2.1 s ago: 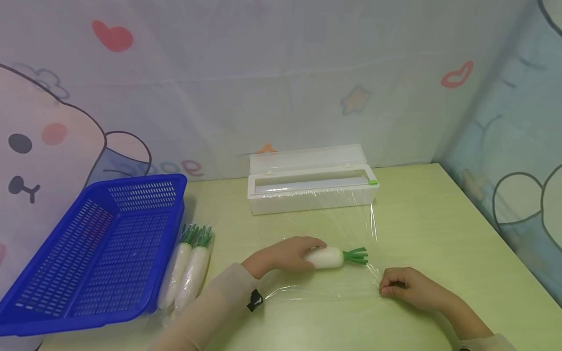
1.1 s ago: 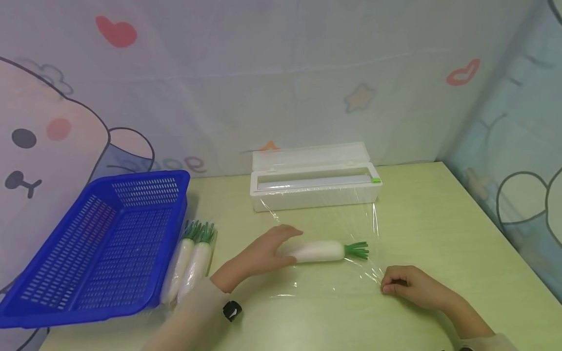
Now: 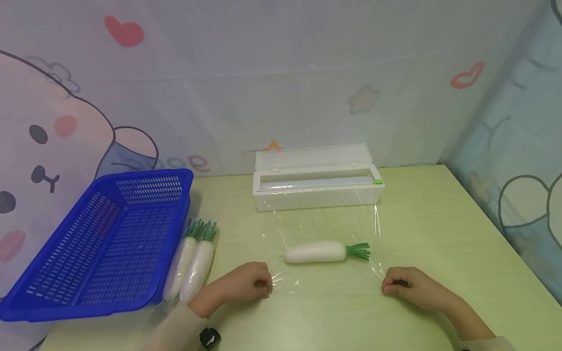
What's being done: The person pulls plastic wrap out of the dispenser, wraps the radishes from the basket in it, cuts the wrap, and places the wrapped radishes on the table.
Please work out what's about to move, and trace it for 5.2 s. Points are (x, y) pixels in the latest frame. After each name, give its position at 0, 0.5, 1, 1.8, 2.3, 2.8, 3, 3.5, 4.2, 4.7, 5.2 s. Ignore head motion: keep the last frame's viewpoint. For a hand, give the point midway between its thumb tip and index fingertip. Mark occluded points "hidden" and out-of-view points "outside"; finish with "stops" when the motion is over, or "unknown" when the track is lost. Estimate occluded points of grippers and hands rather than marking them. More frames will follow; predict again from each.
white radish with green leaves: (324, 252) (324, 252) (324, 252) (324, 252) (324, 252) (324, 252) (324, 252) (324, 252) (323, 249) (322, 242) (322, 235)
clear plastic wrap sheet: (325, 246) (326, 243) (326, 238) (324, 234) (323, 236) (323, 236) (323, 236) (322, 236) (321, 235) (320, 229) (320, 226)
left hand: (268, 287) (268, 276) (269, 255) (270, 241) (271, 244) (270, 247) (267, 239) (298, 250) (299, 249) (301, 241) (301, 235)
right hand: (376, 284) (378, 273) (378, 251) (368, 231) (364, 239) (365, 239) (373, 229) (352, 230) (337, 246) (335, 235) (332, 228)

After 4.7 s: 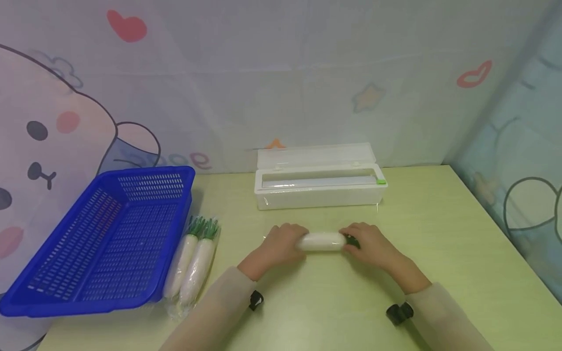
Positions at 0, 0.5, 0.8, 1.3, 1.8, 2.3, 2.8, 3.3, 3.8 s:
white radish with green leaves: (324, 242) (323, 235) (323, 232) (321, 227) (322, 221) (321, 216) stops
clear plastic wrap sheet: (322, 229) (322, 226) (321, 222) (320, 219) (320, 215) (321, 210) stops
left hand: (302, 241) (302, 234) (303, 226) (300, 222) (300, 219) (297, 216) (300, 216) (337, 188) (366, 178)
right hand: (337, 235) (334, 228) (333, 224) (331, 221) (331, 217) (330, 210) (333, 211) (357, 192) (371, 180)

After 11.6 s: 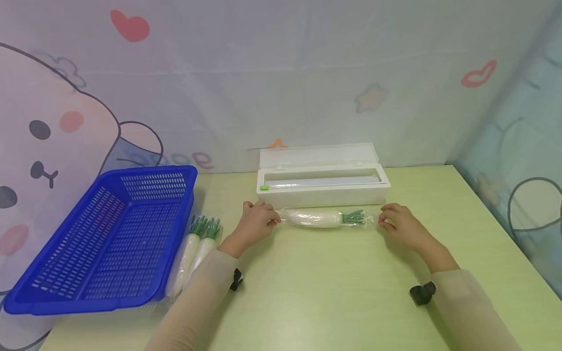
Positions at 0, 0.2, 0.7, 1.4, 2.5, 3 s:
clear plastic wrap sheet: (327, 218) (326, 218) (325, 217) (323, 215) (323, 222) (314, 213)
left hand: (276, 219) (277, 219) (278, 216) (280, 209) (276, 218) (265, 201)
right hand: (372, 222) (370, 221) (367, 221) (364, 208) (362, 220) (359, 227)

